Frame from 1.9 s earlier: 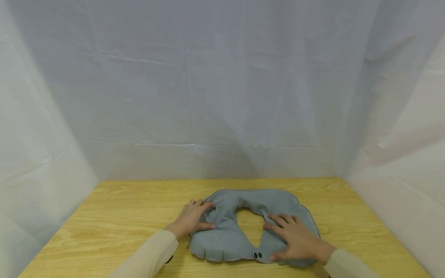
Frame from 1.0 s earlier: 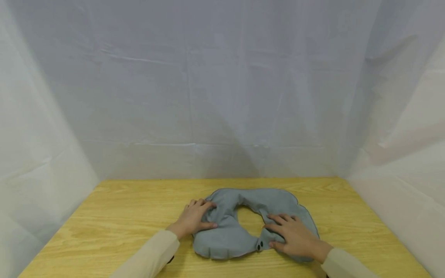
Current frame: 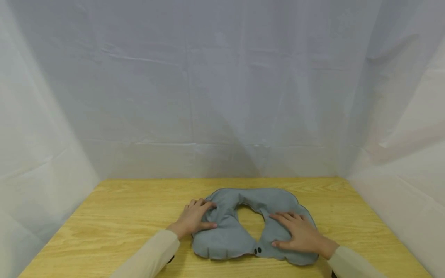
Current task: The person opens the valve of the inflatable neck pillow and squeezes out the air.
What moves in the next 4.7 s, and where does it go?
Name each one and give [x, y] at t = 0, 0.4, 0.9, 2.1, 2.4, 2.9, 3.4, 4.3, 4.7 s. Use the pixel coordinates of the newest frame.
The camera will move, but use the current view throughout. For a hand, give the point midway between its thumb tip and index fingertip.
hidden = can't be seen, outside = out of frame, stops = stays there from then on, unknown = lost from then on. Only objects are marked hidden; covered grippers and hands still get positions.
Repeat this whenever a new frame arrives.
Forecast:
right hand: [263, 224] [263, 223] [260, 223] [262, 234] [264, 237] [262, 237] [260, 235] [257, 231] [253, 229]

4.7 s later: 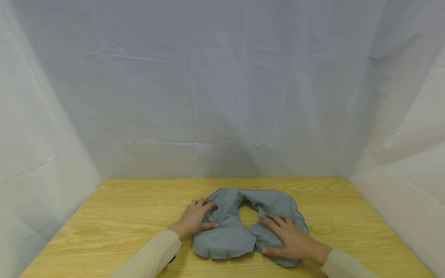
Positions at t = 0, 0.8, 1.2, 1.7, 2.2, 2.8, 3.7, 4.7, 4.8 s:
right hand: [254, 229] [252, 229] [255, 226] [261, 223] [264, 223] [261, 225] [259, 228] [258, 221] [258, 221]

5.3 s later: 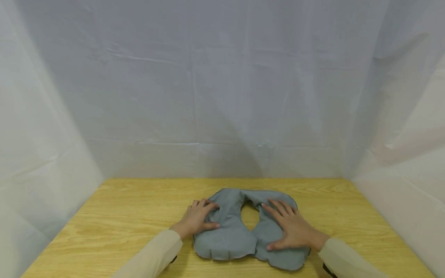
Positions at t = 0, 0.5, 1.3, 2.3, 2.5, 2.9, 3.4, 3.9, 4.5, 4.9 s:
right hand: [258, 220] [256, 220] [254, 222] [251, 221] [250, 219] [246, 219] [242, 221] [241, 222] [237, 225] [237, 229]

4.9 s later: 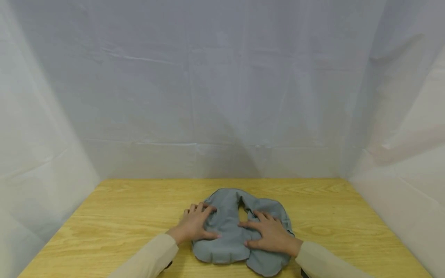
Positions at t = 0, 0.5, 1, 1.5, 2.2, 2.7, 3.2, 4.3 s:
right hand: [234, 229] [235, 230] [238, 223] [241, 220] [253, 212] [254, 211] [253, 214] [242, 222]

